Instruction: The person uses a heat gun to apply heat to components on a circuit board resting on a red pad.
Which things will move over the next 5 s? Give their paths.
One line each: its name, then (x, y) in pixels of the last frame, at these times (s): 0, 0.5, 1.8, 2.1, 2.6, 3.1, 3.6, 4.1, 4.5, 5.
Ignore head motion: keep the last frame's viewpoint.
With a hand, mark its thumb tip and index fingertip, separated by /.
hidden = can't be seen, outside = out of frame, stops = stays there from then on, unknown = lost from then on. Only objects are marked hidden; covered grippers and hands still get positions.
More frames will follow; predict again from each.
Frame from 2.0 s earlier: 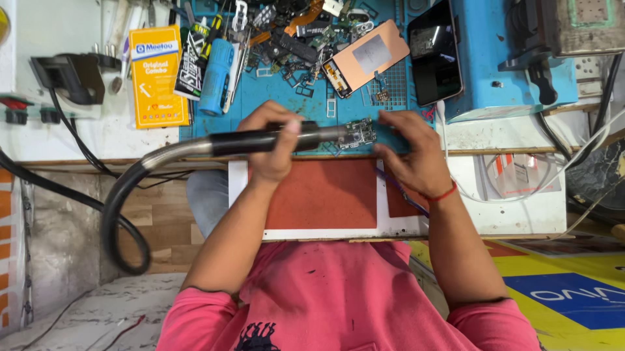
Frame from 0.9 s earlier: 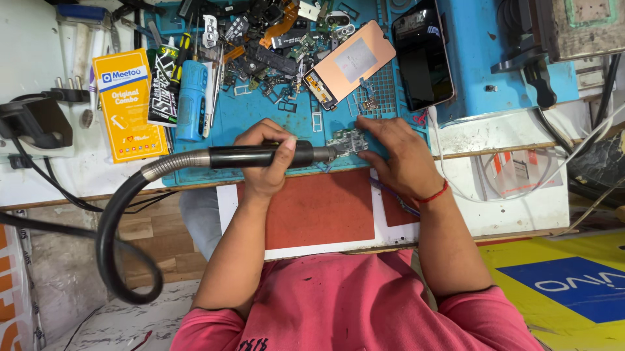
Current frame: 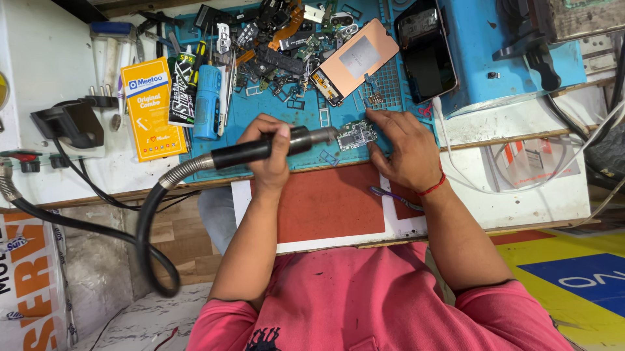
left hand: (284, 127)/(284, 133) (284, 127)/(284, 133) (298, 132)/(294, 134) (292, 130)/(290, 132) (281, 136)/(284, 137) (298, 134)/(293, 135) (291, 135)/(290, 137) (295, 134)/(292, 136) (292, 134)/(291, 137) (296, 140)/(293, 141)

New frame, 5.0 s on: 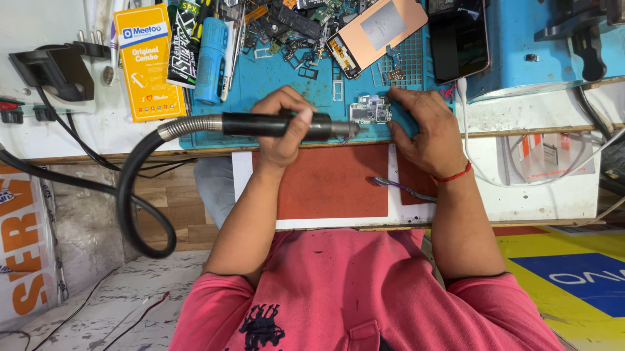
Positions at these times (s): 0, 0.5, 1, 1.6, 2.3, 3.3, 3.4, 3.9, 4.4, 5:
right hand: (392, 123)/(393, 89) (383, 127)/(380, 94) (385, 130)/(381, 95) (384, 129)/(383, 95) (383, 128)/(382, 97) (383, 128)/(383, 95) (383, 127)/(386, 90) (384, 126)/(390, 84) (382, 126)/(384, 91) (384, 124)/(391, 85)

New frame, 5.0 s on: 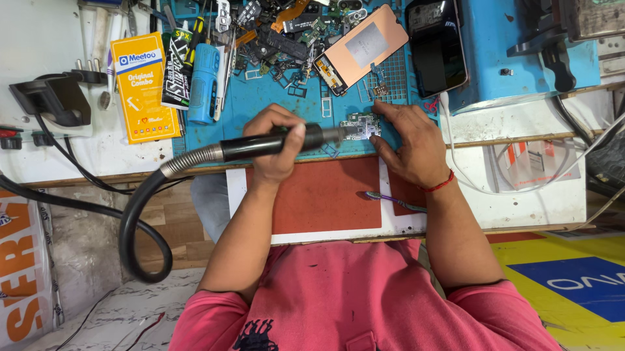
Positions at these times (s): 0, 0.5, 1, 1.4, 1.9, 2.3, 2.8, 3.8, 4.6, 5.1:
black heat gun with hose: (271, 143) (277, 144) (277, 150) (269, 144) (285, 142) (263, 137) (250, 144) (255, 142) (261, 144) (251, 141)
small phone circuit board: (360, 128) (360, 128) (361, 130) (361, 130) (363, 137) (353, 126) (349, 132) (345, 130) (350, 135) (341, 138)
left hand: (300, 128)/(293, 129) (305, 130)/(298, 130) (306, 135)/(299, 133) (302, 132)/(296, 131) (313, 132)/(309, 132) (291, 121)/(291, 118) (275, 130)/(284, 124) (284, 128)/(287, 124) (286, 129)/(291, 126) (276, 124)/(282, 121)
right hand: (374, 140)/(378, 102) (374, 139)/(375, 106) (377, 140)/(376, 106) (376, 141)/(376, 108) (378, 148)/(380, 116) (365, 141)/(366, 107) (362, 144)/(361, 112) (361, 141)/(360, 110) (354, 144)/(357, 108) (355, 148)/(355, 116)

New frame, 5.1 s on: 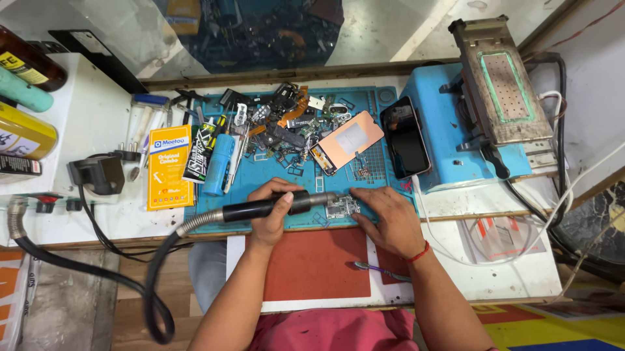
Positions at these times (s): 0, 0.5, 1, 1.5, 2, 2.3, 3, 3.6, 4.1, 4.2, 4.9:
black heat gun with hose: (267, 208) (278, 215) (276, 214) (280, 214) (276, 212) (275, 213) (274, 206) (275, 211) (273, 207) (280, 211) (286, 208)
left hand: (288, 194)/(293, 192) (302, 203)/(301, 201) (299, 201)/(300, 199) (304, 201)/(304, 198) (297, 196)/(299, 195) (298, 198)/(300, 198) (298, 192)/(299, 188) (301, 197)/(301, 195) (298, 192)/(299, 191) (303, 198)/(303, 195) (310, 196)/(310, 193)

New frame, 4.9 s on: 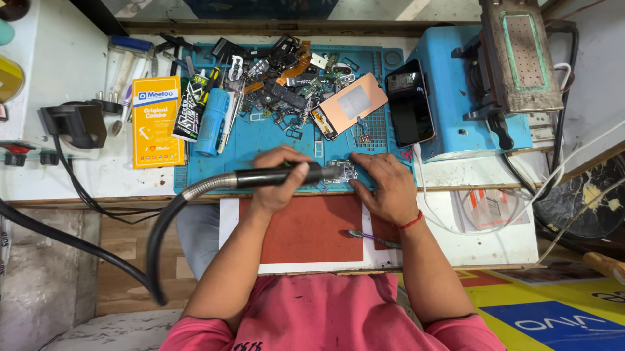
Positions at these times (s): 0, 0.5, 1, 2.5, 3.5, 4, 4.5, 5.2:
black heat gun with hose: (278, 175) (263, 174) (258, 172) (273, 180) (257, 173) (265, 174) (264, 174) (253, 174)
left hand: (303, 164)/(303, 161) (289, 159)/(291, 157) (287, 157)/(290, 157) (299, 168)/(300, 166) (282, 157)/(284, 153) (292, 158)/(293, 157) (292, 162)/(294, 164) (280, 161)/(284, 161)

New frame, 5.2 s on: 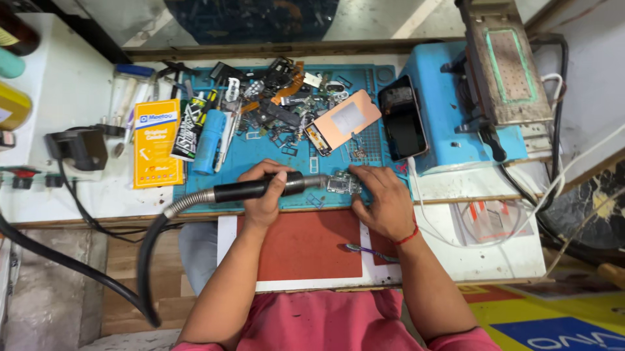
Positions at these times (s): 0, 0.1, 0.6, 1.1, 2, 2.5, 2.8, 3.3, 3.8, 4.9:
black heat gun with hose: (258, 188) (263, 191) (259, 186) (269, 188) (257, 187) (270, 194) (262, 191) (277, 198) (277, 200) (271, 196)
left hand: (284, 174)/(288, 174) (289, 180)/(293, 180) (287, 174)/(289, 173) (297, 179)/(296, 179) (280, 175)/(289, 171) (297, 184)/(298, 180) (291, 179)/(292, 177) (304, 187)/(302, 183) (302, 185)/(301, 180) (293, 178)/(295, 177)
right hand: (357, 196)/(352, 168) (358, 196)/(353, 168) (358, 196)/(350, 167) (351, 195)/(352, 168) (354, 193)/(354, 167) (357, 195)/(357, 169) (356, 194)/(357, 169) (357, 192)/(361, 165) stops

